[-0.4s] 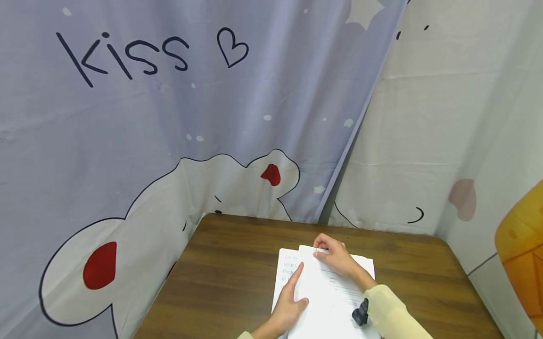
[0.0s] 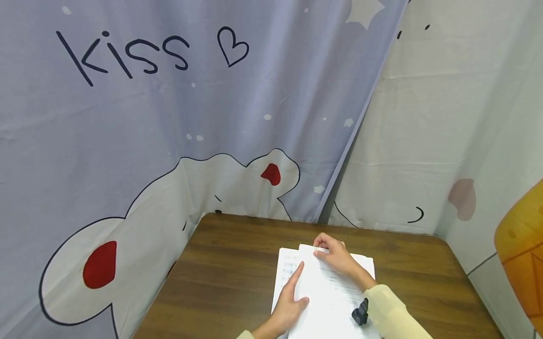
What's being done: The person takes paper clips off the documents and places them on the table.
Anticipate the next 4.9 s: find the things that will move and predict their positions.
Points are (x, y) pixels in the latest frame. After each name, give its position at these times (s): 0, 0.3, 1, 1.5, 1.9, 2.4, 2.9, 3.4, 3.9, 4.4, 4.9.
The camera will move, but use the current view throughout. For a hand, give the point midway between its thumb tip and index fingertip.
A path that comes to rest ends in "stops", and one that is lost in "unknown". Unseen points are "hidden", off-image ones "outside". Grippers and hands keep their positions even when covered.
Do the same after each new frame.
stack of white printed papers: (333, 299) (334, 298) (334, 298) (337, 298) (338, 300) (337, 300) (334, 299) (330, 299) (330, 299) (322, 293) (317, 290)
green paper clip: hidden hidden hidden (320, 247) (323, 242) (329, 241) (342, 243) (350, 244) (363, 249) (369, 255) (370, 271)
left hand: (302, 278) (303, 278) (304, 278) (305, 278) (307, 279) (304, 280) (301, 280) (298, 280) (298, 280) (291, 273) (286, 269)
right hand: (310, 248) (311, 248) (312, 247) (315, 244) (319, 241) (325, 241) (336, 242) (345, 243) (358, 249) (365, 255) (365, 269)

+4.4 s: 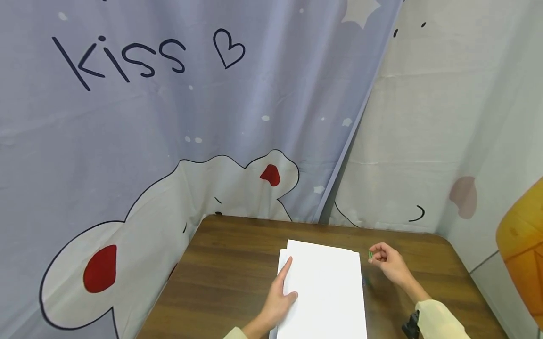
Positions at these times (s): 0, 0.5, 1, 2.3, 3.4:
stack of white printed papers: (322, 294) (317, 291) (316, 289) (302, 291) (254, 284)
green paper clip: (370, 255) (371, 271) (372, 280) stops
left hand: (291, 274) (286, 270) (285, 269) (271, 269) (231, 260)
right hand: (365, 255) (366, 269) (368, 278) stops

